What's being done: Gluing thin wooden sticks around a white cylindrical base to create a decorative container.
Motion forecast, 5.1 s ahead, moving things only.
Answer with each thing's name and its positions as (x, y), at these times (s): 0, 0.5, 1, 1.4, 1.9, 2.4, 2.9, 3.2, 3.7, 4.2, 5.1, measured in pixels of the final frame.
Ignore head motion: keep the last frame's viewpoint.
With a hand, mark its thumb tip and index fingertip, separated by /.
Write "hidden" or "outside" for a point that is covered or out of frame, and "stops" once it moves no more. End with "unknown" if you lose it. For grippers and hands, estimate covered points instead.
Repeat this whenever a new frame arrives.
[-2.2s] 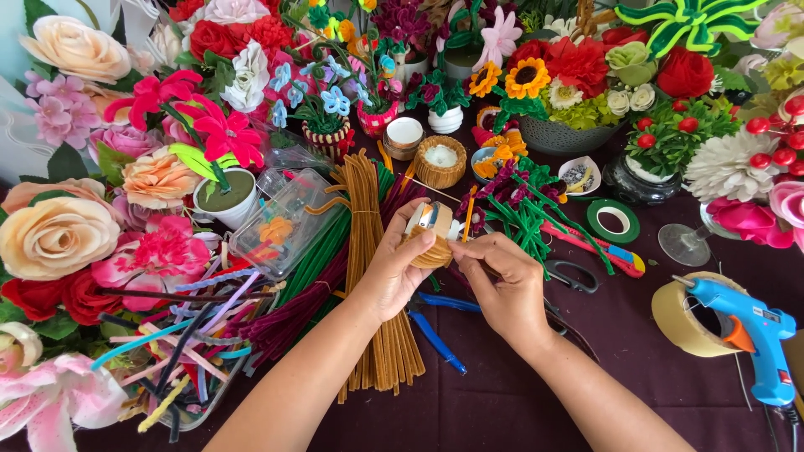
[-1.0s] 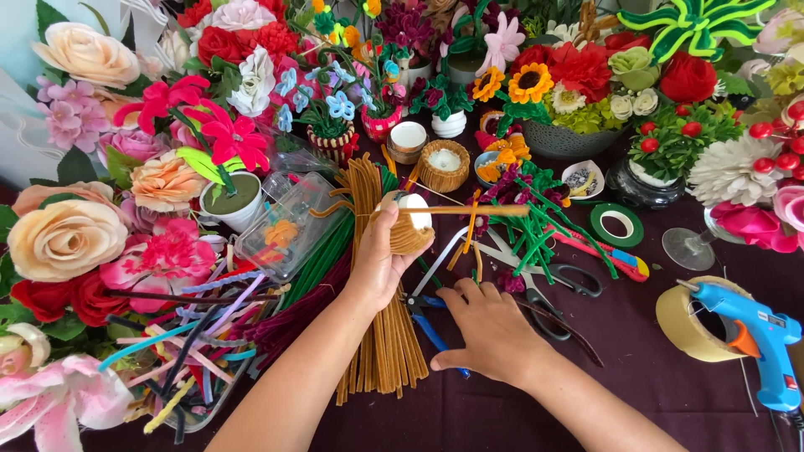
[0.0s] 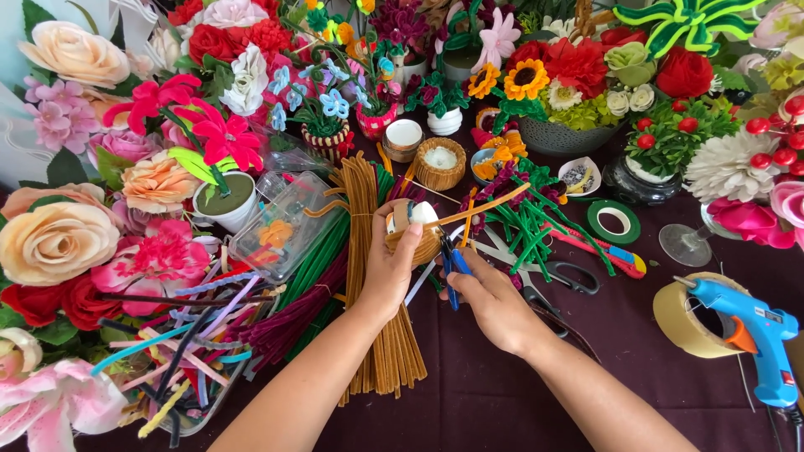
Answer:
small white pot partly covered in brown pipe cleaners: (413, 231) (416, 233) (416, 233) (388, 217) (426, 236) (437, 243) (435, 240) (435, 239) (433, 240) (408, 222) (427, 239)
blue-handled cutting pliers: (454, 266) (455, 269) (458, 273) (432, 295) (442, 324) stops
brown pipe cleaner: (480, 207) (484, 212) (501, 207) (454, 271) (454, 271) (454, 271) (454, 271) (454, 271) (431, 274) (412, 277) (491, 252)
left hand: (416, 226)/(403, 206) (423, 228)/(409, 207) (423, 229)/(409, 207) (372, 213)/(368, 196) (431, 237)/(422, 201) (436, 245)/(439, 211) (449, 254)/(434, 211) (449, 253)/(434, 209) (446, 248)/(440, 206) (364, 204)/(399, 183) (456, 264)/(433, 201)
right hand: (455, 275)/(440, 274) (452, 268)/(444, 285) (453, 268)/(444, 290) (424, 313)/(444, 281) (465, 248)/(456, 238) (460, 251)/(454, 253) (458, 249)/(455, 250) (450, 253)/(452, 247) (452, 253)/(448, 251) (423, 272)/(417, 272) (475, 252)/(465, 253)

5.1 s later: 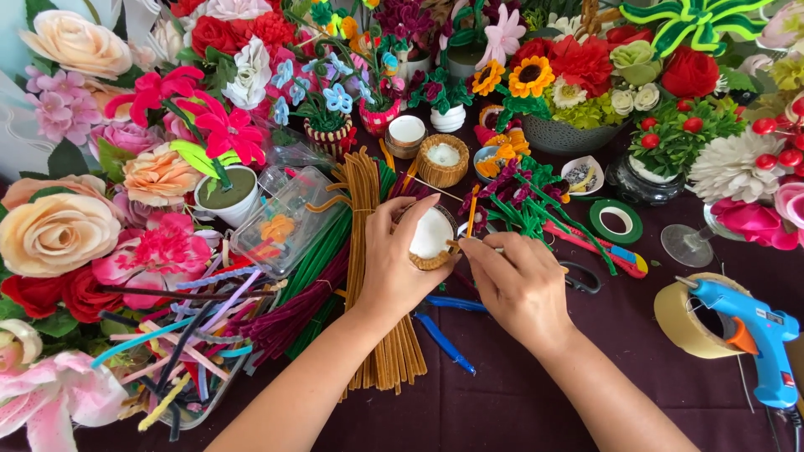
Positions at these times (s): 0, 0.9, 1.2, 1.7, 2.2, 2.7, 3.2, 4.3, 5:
small white pot partly covered in brown pipe cleaners: (430, 236) (433, 238) (430, 237) (431, 238) (427, 235) (425, 232) (428, 237) (402, 216) (416, 225)
blue-handled cutting pliers: (443, 321) (443, 321) (443, 321) (443, 321) (443, 321) (443, 321) (443, 321) (443, 321) (459, 266)
brown pipe cleaner: (494, 250) (505, 258) (507, 259) (501, 261) (494, 257) (490, 259) (485, 262) (433, 199) (467, 215)
left hand: (458, 261)/(436, 198) (445, 254)/(453, 210) (443, 250)/(451, 210) (442, 253)/(451, 213) (451, 259)/(431, 201) (455, 265)/(428, 203) (423, 225)/(425, 207) (388, 202)/(405, 194) (423, 226)/(406, 197)
right hand: (477, 250)/(467, 250) (466, 256)/(464, 261) (465, 254)/(462, 257) (461, 259)/(457, 261) (463, 258)/(452, 254) (465, 253)/(446, 246) (459, 253)/(449, 246) (435, 353)/(440, 284) (453, 275)/(447, 284)

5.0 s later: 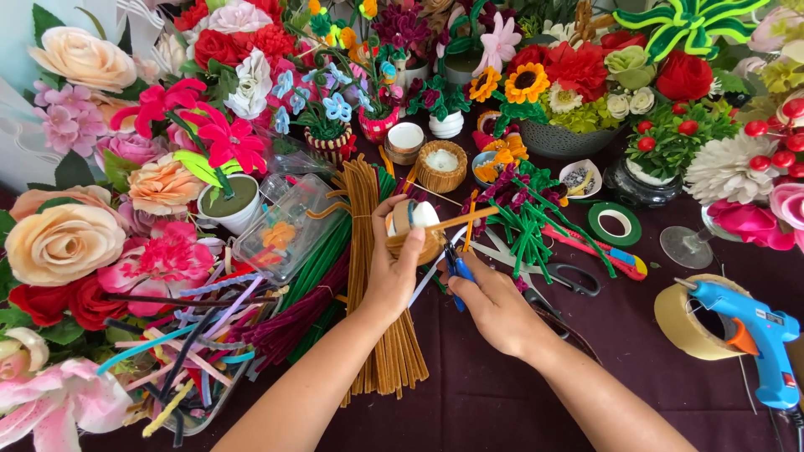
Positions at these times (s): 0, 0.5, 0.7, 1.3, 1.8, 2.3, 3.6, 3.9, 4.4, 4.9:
small white pot partly covered in brown pipe cleaners: (415, 230) (420, 233) (420, 234) (388, 218) (417, 230) (437, 245) (435, 242) (436, 242) (398, 219) (423, 232)
blue-handled cutting pliers: (457, 269) (460, 273) (461, 275) (451, 300) (447, 326) stops
brown pipe cleaner: (465, 218) (475, 224) (477, 222) (449, 262) (449, 262) hidden hidden hidden (441, 257) (490, 243)
left hand: (421, 230)/(405, 202) (431, 240)/(413, 204) (434, 241)/(415, 205) (384, 219)/(371, 197) (430, 238)/(412, 202) (443, 254)/(436, 214) (455, 257)/(429, 211) (458, 259)/(433, 209) (394, 214)/(390, 188) (439, 235)/(417, 197)
right hand: (452, 279)/(446, 288) (452, 267)/(446, 292) (450, 267)/(445, 294) (441, 297)/(454, 293) (464, 255)/(457, 248) (461, 252)/(455, 256) (455, 251)/(455, 246) (449, 257)/(449, 249) (448, 258)/(443, 243) (487, 233)/(484, 219)

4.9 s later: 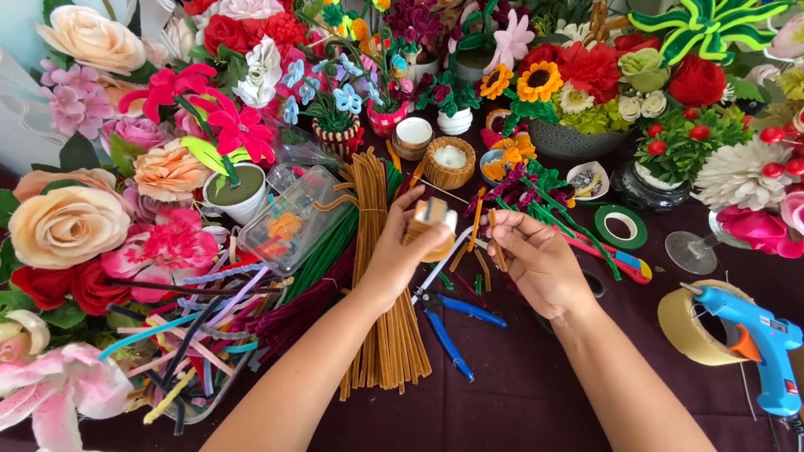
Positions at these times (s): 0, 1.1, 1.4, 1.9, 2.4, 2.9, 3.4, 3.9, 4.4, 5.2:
small white pot partly covered in brown pipe cleaners: (431, 229) (440, 236) (438, 234) (439, 239) (434, 238) (437, 239) (439, 242) (452, 255) stops
brown pipe cleaner: (498, 241) (465, 235) (462, 226) (448, 236) (451, 251) (475, 260) (460, 264) (471, 286) hidden hidden
left hand: (448, 231)/(426, 193) (468, 249)/(445, 207) (464, 246)/(443, 206) (469, 254)/(447, 211) (453, 238)/(441, 211) (461, 244)/(444, 211) (461, 249)/(447, 216) (479, 283)/(464, 229) (471, 283)/(459, 215) (460, 273)/(463, 216)
right hand: (495, 231)/(493, 217) (466, 248)/(470, 247) (464, 250)/(460, 245) (463, 257)/(467, 240) (458, 258)/(458, 247) (456, 256)/(458, 264) (465, 250)/(462, 249) (471, 260)/(464, 249) (469, 274)/(463, 262) (467, 272)/(464, 262)

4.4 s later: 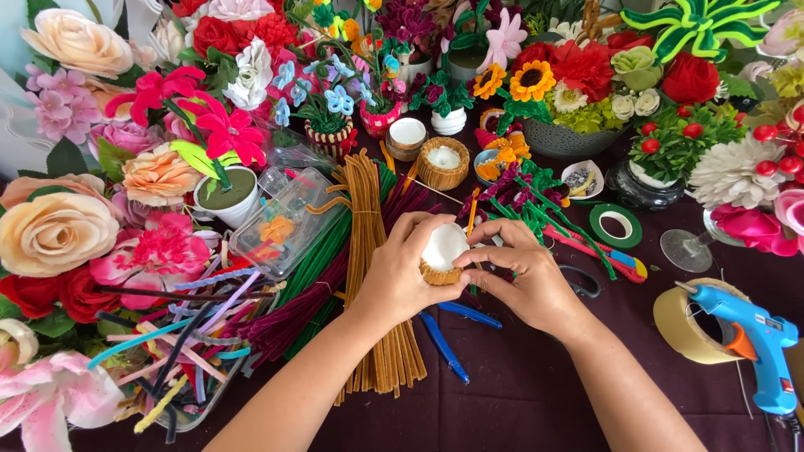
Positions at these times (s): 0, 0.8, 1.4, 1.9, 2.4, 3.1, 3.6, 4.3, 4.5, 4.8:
small white pot partly covered in brown pipe cleaners: (443, 252) (442, 254) (443, 253) (426, 235) (435, 241) (439, 246) (435, 238) stops
left hand: (465, 284)/(452, 216) (455, 275)/(456, 217) (457, 278)/(456, 221) (447, 238)/(430, 203) (442, 237)/(437, 211) (450, 240)/(454, 232) (460, 255)/(428, 206) (462, 264)/(420, 203) (457, 260)/(421, 199) (455, 260)/(424, 202)
right hand: (463, 276)/(457, 263) (461, 274)/(458, 264) (456, 278)/(456, 270) (453, 259)/(451, 256) (457, 260)/(455, 255) (454, 258)/(451, 250) (457, 253)/(461, 248) (454, 258)/(454, 248) (449, 256)/(446, 246) (455, 258)/(452, 250)

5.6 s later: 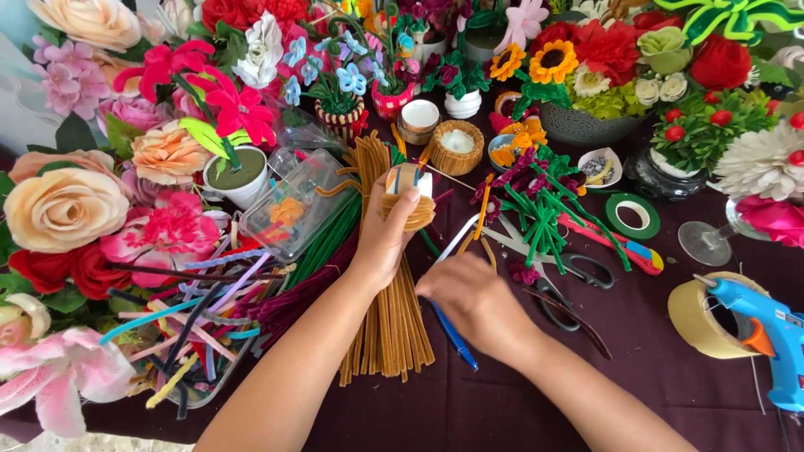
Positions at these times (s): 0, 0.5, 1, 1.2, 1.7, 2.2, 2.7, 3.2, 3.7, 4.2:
small white pot partly covered in brown pipe cleaners: (408, 197) (413, 198) (412, 197) (412, 197) (419, 199) (427, 206) (434, 215) (437, 217) (439, 220) (431, 207)
brown pipe cleaner: hidden hidden hidden (417, 339) (557, 178) (500, 221) (577, 264) (570, 262) (562, 259) (532, 269)
left hand: (416, 193)/(403, 175) (420, 193)/(408, 172) (415, 189)/(411, 175) (412, 188)/(414, 175) (397, 184)/(424, 173) (472, 236)/(427, 167) (459, 234)/(446, 172) (455, 240)/(451, 177) (458, 242)/(452, 184) (467, 237)/(426, 171)
right hand: (425, 292)/(415, 291) (397, 313)/(400, 318) (397, 316)/(397, 322) (420, 350)/(407, 343) (585, 204)/(572, 187) (486, 215)/(480, 213) (487, 229)/(475, 230) (486, 230)/(472, 233) (481, 232)/(465, 232) (475, 220)/(461, 222)

